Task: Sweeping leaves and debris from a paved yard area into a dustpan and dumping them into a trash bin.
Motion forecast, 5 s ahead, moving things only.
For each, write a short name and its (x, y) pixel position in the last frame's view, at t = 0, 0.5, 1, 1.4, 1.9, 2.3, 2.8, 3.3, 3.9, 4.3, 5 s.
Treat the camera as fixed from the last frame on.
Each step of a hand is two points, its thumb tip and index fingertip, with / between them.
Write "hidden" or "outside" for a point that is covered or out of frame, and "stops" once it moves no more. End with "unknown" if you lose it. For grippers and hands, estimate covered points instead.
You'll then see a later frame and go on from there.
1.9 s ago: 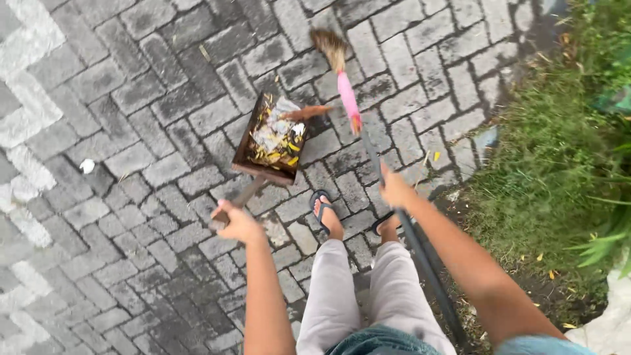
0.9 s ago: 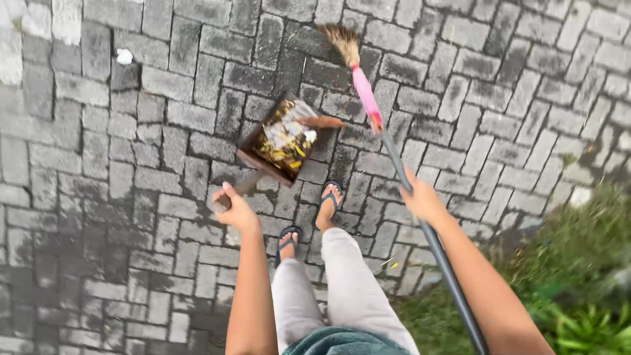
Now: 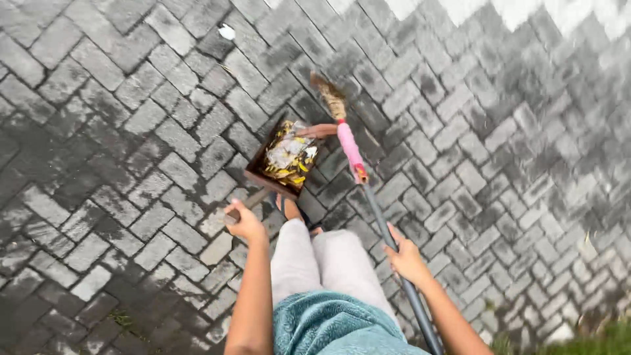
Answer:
broom with pink collar and grey handle: (369, 193) (298, 73) (323, 10) (331, 57) (333, 62) (329, 74) (306, 67) (292, 62) (335, 94) (286, 142) (132, 204)
brown long-handled dustpan: (282, 162) (231, 132) (226, 109) (229, 118) (243, 132) (249, 140) (259, 158) (265, 167) (281, 199) (284, 229) (195, 307)
pile of leaves and paper scraps: (289, 154) (232, 120) (222, 98) (224, 110) (237, 125) (242, 134) (251, 152) (257, 162) (272, 195) (276, 225) (187, 304)
left hand: (234, 200)/(239, 206) (220, 176)/(228, 180) (237, 158)/(245, 160) (246, 160)/(251, 160) (260, 171)/(269, 170) (273, 174)/(278, 172) (290, 198)/(297, 196) (298, 204)/(303, 201) (311, 231)/(316, 225) (313, 281)/(319, 272) outside/(217, 336)
right hand: (387, 249)/(391, 224) (325, 100)/(314, 78) (393, 19)/(368, 2) (393, 44)/(369, 40) (395, 53)/(368, 48) (375, 69)/(359, 65) (348, 52)/(323, 45) (341, 49)/(312, 45) (400, 59)/(367, 68) (348, 120)/(316, 113) (173, 173)/(153, 168)

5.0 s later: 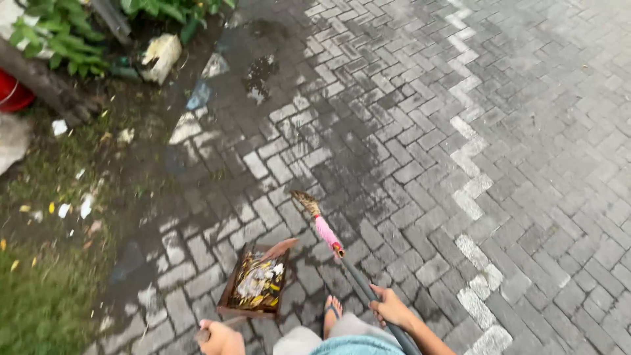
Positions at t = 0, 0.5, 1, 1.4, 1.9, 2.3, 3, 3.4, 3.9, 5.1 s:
broom with pink collar and grey handle: (347, 264) (323, 190) (314, 134) (319, 131) (328, 109) (317, 127) (290, 92) (294, 91) (225, 94) (99, 279)
brown long-handled dustpan: (254, 286) (255, 199) (272, 136) (271, 140) (261, 118) (260, 118) (234, 101) (226, 107) (184, 154) (135, 336)
pile of leaves and paper scraps: (259, 280) (258, 193) (275, 134) (274, 137) (265, 115) (263, 114) (235, 96) (225, 103) (180, 151) (127, 339)
left hand: (213, 289)/(222, 299) (204, 215)/(212, 224) (236, 124)/(237, 129) (239, 130)/(238, 131) (233, 131)/(236, 137) (233, 134)/(235, 138) (220, 116)/(224, 121) (212, 130)/(218, 133) (189, 188)/(193, 188) (178, 336)/(185, 330)
right hand: (370, 305)/(369, 284) (334, 206)/(335, 199) (319, 150)/(317, 150) (325, 143)/(327, 143) (332, 118)/(333, 117) (337, 132)/(337, 133) (300, 99)/(302, 98) (321, 86)/(319, 89) (256, 87)/(258, 87) (110, 255)/(101, 262)

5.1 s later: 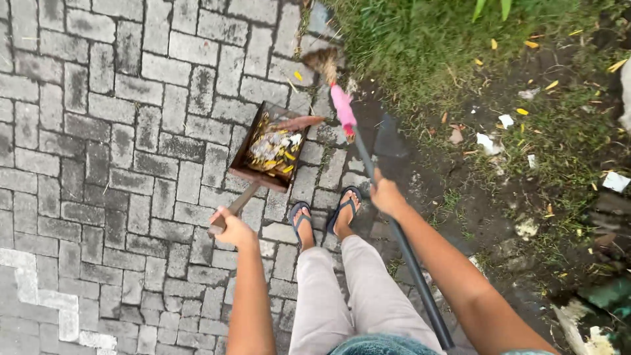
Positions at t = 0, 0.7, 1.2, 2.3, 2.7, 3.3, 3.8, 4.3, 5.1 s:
broom with pink collar and grey handle: (363, 154) (360, 193) (331, 192) (478, 238) (554, 217) (525, 215) (529, 207) (493, 214) (485, 202)
brown long-handled dustpan: (268, 156) (255, 170) (234, 190) (385, 148) (505, 110) (544, 95) (540, 98) (534, 90) (529, 93)
pile of leaves and paper scraps: (273, 147) (260, 163) (239, 183) (394, 148) (514, 111) (548, 97) (546, 101) (540, 95) (535, 98)
left hand: (219, 206)/(222, 211) (206, 229)/(210, 234) (178, 254)/(180, 258) (305, 148)/(302, 152) (445, 91)/(438, 95) (502, 74)/(493, 80) (490, 93)/(492, 91) (488, 74)/(492, 72) (483, 66)/(486, 63)
right hand: (373, 185)/(379, 166) (379, 244)/(380, 219) (344, 235)/(347, 211) (455, 284)/(454, 280) (533, 248)/(543, 239) (525, 255)/(528, 239) (516, 227)/(519, 222) (473, 241)/(475, 231) (483, 250)/(468, 241)

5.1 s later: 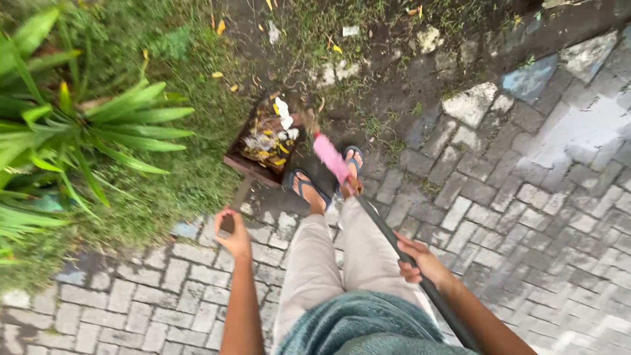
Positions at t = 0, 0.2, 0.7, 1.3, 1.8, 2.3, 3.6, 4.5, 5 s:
broom with pink collar and grey handle: (363, 202) (387, 159) (370, 202) (364, 175) (355, 179) (344, 140) (345, 96) (334, 116) (352, 142)
brown long-handled dustpan: (263, 146) (265, 147) (262, 146) (256, 150) (250, 152) (246, 143) (231, 138) (233, 158) (252, 154)
pile of leaves and paper scraps: (269, 138) (270, 138) (267, 138) (262, 144) (253, 144) (249, 135) (230, 129) (232, 149) (249, 149)
left hand: (232, 210)/(230, 211) (238, 210)/(236, 211) (231, 212)/(230, 212) (228, 218)/(226, 217) (212, 218)/(211, 220) (225, 229)/(226, 229) (244, 216)/(241, 221) (273, 240)/(255, 232) (298, 205)/(299, 207)
right hand: (401, 244)/(395, 232) (407, 191)/(408, 179) (402, 248)/(396, 235) (400, 212)/(398, 198) (409, 215)/(407, 201) (417, 182)/(410, 168) (437, 122)/(423, 114) (406, 143)/(405, 136) (432, 164)/(428, 153)

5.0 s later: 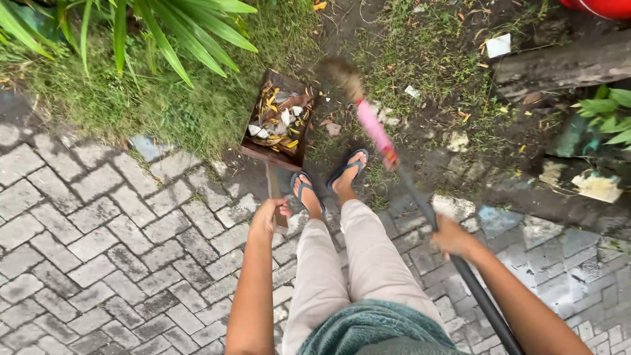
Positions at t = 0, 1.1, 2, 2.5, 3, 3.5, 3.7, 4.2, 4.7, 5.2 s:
broom with pink collar and grey handle: (404, 177) outside outside outside outside stops
brown long-handled dustpan: (279, 125) outside outside outside outside outside outside outside outside outside
pile of leaves and paper scraps: (280, 119) outside outside outside outside outside outside hidden hidden hidden
left hand: (286, 196)/(286, 199) (357, 52)/(356, 52) outside outside outside outside unknown
right hand: (429, 236)/(428, 226) (499, 122)/(498, 122) outside outside outside outside outside outside outside outside

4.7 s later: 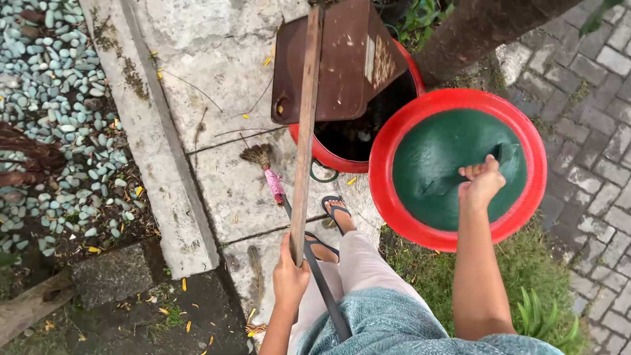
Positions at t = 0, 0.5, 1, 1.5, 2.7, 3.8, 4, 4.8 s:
broom with pink collar and grey handle: (305, 242) (305, 242) (305, 242) (295, 242) (429, 237) (411, 271) (399, 290) outside
brown long-handled dustpan: (330, 69) (254, 62) (182, 163) (219, 214) (305, 241) (307, 257) (309, 254) (313, 279)
round green bin lid with red rim: (457, 169) (402, 139) (350, 99) (349, 106) (349, 106) hidden hidden hidden
left hand: (304, 259)/(284, 232) (283, 262)/(259, 237) (230, 295)/(229, 295) (233, 309)/(232, 312) (287, 321)/(285, 322) (270, 320)/(275, 317) (259, 322)/(268, 320) (278, 324)/(276, 325)
right hand: (493, 154)/(487, 171) (432, 124)/(433, 141) (363, 97)/(360, 96) (302, 275)/(313, 255) (426, 272)/(429, 269) (411, 312)/(414, 318) (411, 336)/(412, 335) outside

